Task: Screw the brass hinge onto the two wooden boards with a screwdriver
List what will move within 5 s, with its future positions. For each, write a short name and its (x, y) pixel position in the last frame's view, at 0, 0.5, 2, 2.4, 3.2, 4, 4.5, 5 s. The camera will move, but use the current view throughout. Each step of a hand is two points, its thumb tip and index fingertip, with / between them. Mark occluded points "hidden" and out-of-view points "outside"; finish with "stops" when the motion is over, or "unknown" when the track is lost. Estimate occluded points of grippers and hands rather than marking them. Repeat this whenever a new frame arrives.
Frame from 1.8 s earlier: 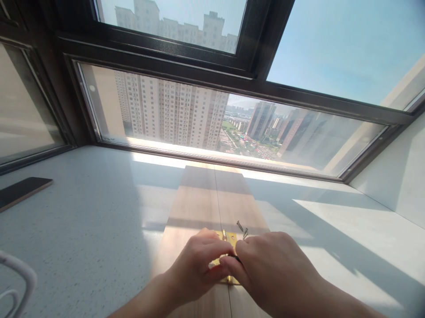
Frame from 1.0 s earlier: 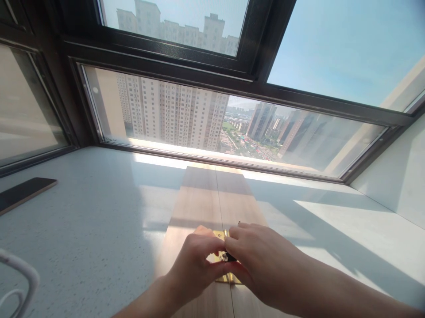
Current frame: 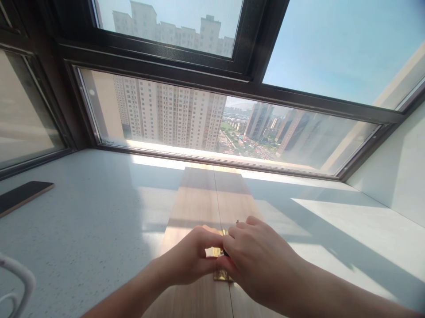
black-handled screwdriver: (224, 252) (225, 250) (229, 253) (228, 248) (226, 240) (229, 241) (231, 241) (226, 257)
left hand: (240, 266)/(236, 273) (230, 254)/(227, 265) (228, 258)/(226, 271) unknown
right hand: (224, 258)/(229, 257) (225, 250)/(233, 267) (223, 254)/(229, 259) (211, 241)/(215, 258) (207, 244)/(213, 250) (212, 238)/(228, 253) (216, 224)/(226, 248) (201, 262)/(226, 271)

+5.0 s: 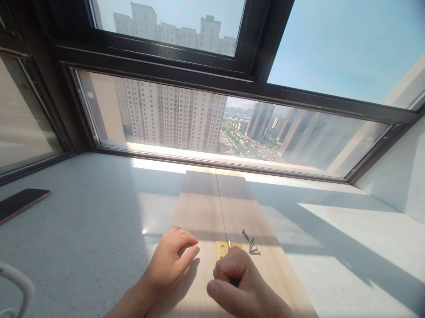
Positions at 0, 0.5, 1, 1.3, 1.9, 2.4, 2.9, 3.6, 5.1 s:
black-handled screwdriver: (234, 282) (238, 258) (237, 255) (241, 257) hidden hidden hidden hidden (238, 258)
right hand: (206, 289)/(235, 299) (215, 246)/(233, 269) (217, 248)/(231, 263) (223, 241)/(241, 264) (209, 266)/(228, 270) (226, 230)/(232, 255) (214, 253)/(232, 272) (227, 239)/(236, 259) (231, 256)/(236, 261)

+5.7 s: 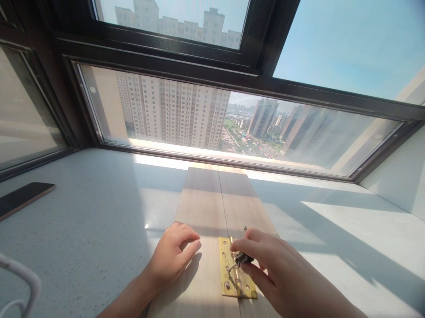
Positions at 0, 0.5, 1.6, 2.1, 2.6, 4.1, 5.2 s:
black-handled screwdriver: (243, 258) hidden hidden hidden (234, 271) hidden (244, 255)
left hand: (197, 241)/(199, 246) (198, 241)/(200, 246) (197, 240)/(200, 246) (197, 241)/(200, 245) (197, 240)/(200, 247) (197, 241)/(200, 247) (216, 270)/(220, 259)
right hand: (250, 261)/(237, 262) (233, 257)/(238, 272) (225, 250)/(228, 267) (227, 239)/(218, 245) (228, 241)/(229, 270) (220, 258)/(236, 270) (233, 258)/(236, 260)

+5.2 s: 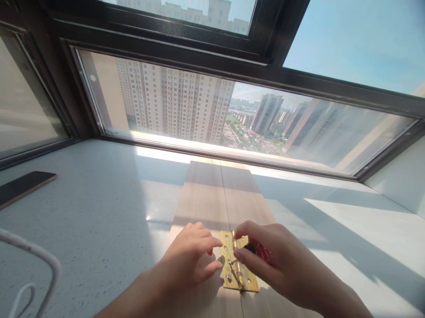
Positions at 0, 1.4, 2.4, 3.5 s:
black-handled screwdriver: (249, 250) (315, 215) (260, 223) (262, 220)
silver screw: (230, 262) (257, 232) hidden (259, 232)
left hand: (218, 264)/(223, 253) (252, 225)/(240, 228) (212, 243)/(214, 239) (211, 239)/(210, 243)
right hand: (237, 253)/(240, 255) (327, 213)/(318, 202) (263, 213)/(270, 224) (265, 210)/(272, 220)

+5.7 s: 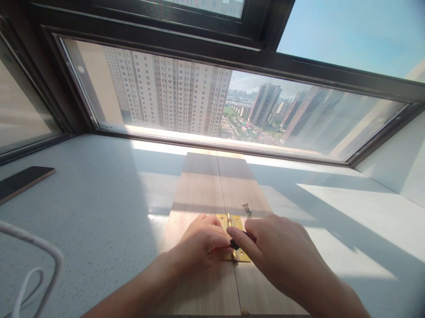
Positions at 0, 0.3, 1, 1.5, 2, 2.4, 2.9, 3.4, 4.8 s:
black-handled screwdriver: (236, 243) (235, 240) (236, 237) (235, 233) (235, 233) (235, 231) (236, 228) (241, 236) (241, 236)
left hand: (227, 249)/(225, 260) (225, 248)/(223, 260) (240, 249)/(242, 256) (239, 245)/(235, 256) (241, 245)/(248, 252) (238, 241)/(238, 250) (236, 242)/(251, 236) (243, 251)/(241, 253) (240, 249)/(245, 246)
right hand: (233, 227)/(256, 256) (231, 224)/(245, 251) (230, 238)/(237, 251) (229, 229)/(242, 254) (235, 232)/(246, 253) (227, 226)/(241, 254) (235, 228)/(241, 241) (231, 227)/(243, 251) (231, 233)/(252, 252)

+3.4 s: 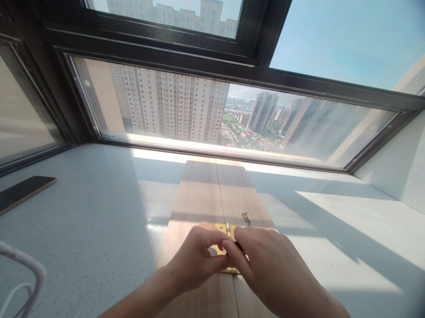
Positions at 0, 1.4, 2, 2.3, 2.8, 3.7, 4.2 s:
left hand: (241, 262)/(239, 264) (238, 260)/(242, 257) (240, 259)/(243, 259) (233, 255)/(236, 256) (242, 256)/(246, 257) (238, 257)/(241, 262) (244, 268)/(251, 236)
right hand: (228, 237)/(241, 262) (229, 243)/(250, 263) (233, 246)/(241, 257) (229, 243)/(240, 260) (231, 247)/(247, 257) (237, 249)/(241, 255) (236, 249)/(231, 247)

